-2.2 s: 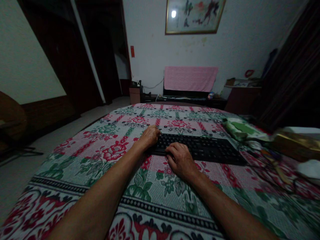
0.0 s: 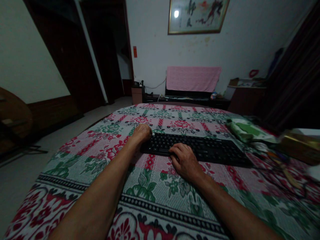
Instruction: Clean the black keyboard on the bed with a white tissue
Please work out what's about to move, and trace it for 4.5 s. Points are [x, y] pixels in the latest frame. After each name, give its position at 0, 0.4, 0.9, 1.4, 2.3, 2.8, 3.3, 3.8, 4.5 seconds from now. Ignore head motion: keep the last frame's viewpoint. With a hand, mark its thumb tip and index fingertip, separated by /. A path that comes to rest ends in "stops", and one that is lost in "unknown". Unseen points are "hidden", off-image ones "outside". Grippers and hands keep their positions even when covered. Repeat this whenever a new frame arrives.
small crumpled white tissue: [153, 132] [149, 132] [149, 135] [155, 136] [155, 138] [158, 141] [160, 144] [160, 144] [155, 147]
left hand: [148, 134]/[152, 134] [145, 131]/[150, 131] [145, 134]/[148, 135] [150, 136]/[154, 136] [149, 138]/[154, 138] [151, 140]/[157, 141] [153, 141]/[158, 143] [154, 144]/[157, 144] [148, 146]/[154, 148]

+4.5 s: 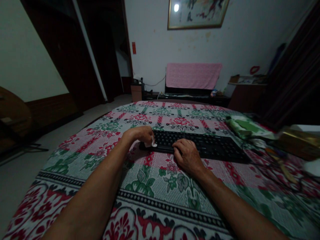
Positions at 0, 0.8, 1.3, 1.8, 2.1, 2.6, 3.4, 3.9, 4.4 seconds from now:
small crumpled white tissue: [154, 144] [157, 141] [161, 133] [179, 139] [187, 139] [207, 137] [255, 145] hidden hidden
left hand: [147, 143]/[153, 145] [153, 142]/[155, 142] [156, 134]/[159, 132] [174, 139]/[175, 140] [181, 140]/[182, 141] [190, 145]/[192, 138] [200, 151]/[203, 149] [248, 161]/[250, 161] [233, 158]/[238, 157]
right hand: [176, 148]/[173, 147] [176, 149]/[173, 147] [177, 149]/[174, 147] [177, 147]/[176, 144] [181, 144]/[181, 143] [205, 138]/[201, 135] [256, 150]/[247, 146] [248, 152]/[243, 149] [249, 151]/[247, 150]

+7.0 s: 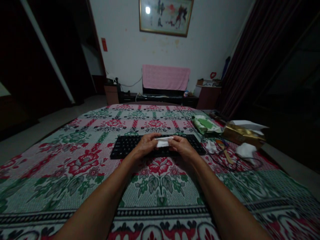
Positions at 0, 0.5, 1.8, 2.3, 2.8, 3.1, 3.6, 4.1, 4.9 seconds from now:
folded white tissue: [163, 141] [163, 142] [144, 136] [126, 136] [131, 136] [139, 137] [121, 136] [139, 135] [123, 134]
left hand: [158, 143]/[162, 137] [161, 142]/[163, 140] [138, 140]/[144, 139] [121, 137]/[125, 137] [128, 137]/[130, 137] [134, 139]/[139, 138] [117, 136]/[121, 136] [134, 139]/[140, 138] [118, 138]/[122, 135]
right hand: [168, 141]/[166, 140] [168, 138]/[164, 137] [160, 148]/[157, 145] stops

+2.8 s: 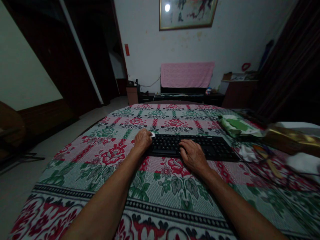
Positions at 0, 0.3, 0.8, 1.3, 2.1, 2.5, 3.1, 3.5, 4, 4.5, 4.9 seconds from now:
folded white tissue: [152, 135] [160, 135] [143, 134] [160, 134] [145, 132] [147, 133] [144, 130] [143, 133] [145, 135] [147, 135] [146, 138]
left hand: [149, 135]/[151, 136] [155, 137]/[159, 137] [140, 134]/[142, 133] [155, 138]/[160, 137] [140, 136]/[144, 133] [142, 135]/[144, 134] [138, 133]/[142, 131] [137, 136]/[142, 132] [139, 136]/[143, 135] [141, 137]/[146, 136] [141, 139]/[146, 138]
right hand: [182, 149]/[179, 145] [182, 149]/[179, 145] [182, 149]/[179, 145] [182, 148]/[179, 145] [182, 149]/[179, 145] [182, 149]/[179, 145] [180, 149]/[177, 143] [173, 155]/[171, 148] [173, 155]/[171, 148] [172, 155]/[171, 148] [163, 150]/[160, 145]

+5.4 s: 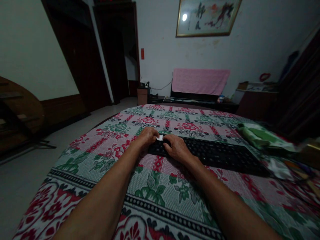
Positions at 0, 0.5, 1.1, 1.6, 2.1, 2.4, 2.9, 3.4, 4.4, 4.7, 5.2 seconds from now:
folded white tissue: [160, 138] [164, 138] [164, 138] [163, 139] [164, 141] [159, 139] [155, 140] [153, 141] [156, 145] [150, 148] [151, 149]
left hand: [153, 138]/[159, 138] [156, 138]/[162, 138] [162, 136]/[165, 132] [153, 135]/[159, 134] stops
right hand: [165, 144]/[163, 140] [169, 144]/[168, 140] [171, 139]/[166, 137] [167, 140]/[165, 139] [169, 140]/[167, 140] [165, 140]/[162, 139] [161, 141]/[157, 140] [159, 143]/[155, 143] [160, 146]/[158, 146] [155, 150]/[152, 151] [157, 150]/[154, 152]

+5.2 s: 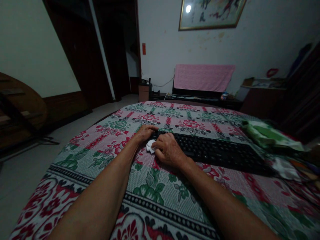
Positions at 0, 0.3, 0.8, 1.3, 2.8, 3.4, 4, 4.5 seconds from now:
folded white tissue: [150, 146] [154, 147] [159, 148] [160, 145] [165, 139] [163, 135] [163, 133] [165, 132]
right hand: [157, 148]/[154, 149] [159, 148]/[157, 149] [166, 150]/[163, 150] [167, 147]/[164, 148] [171, 140]/[168, 140] [169, 136]/[166, 136] [170, 134]/[165, 134] [172, 134]/[168, 132]

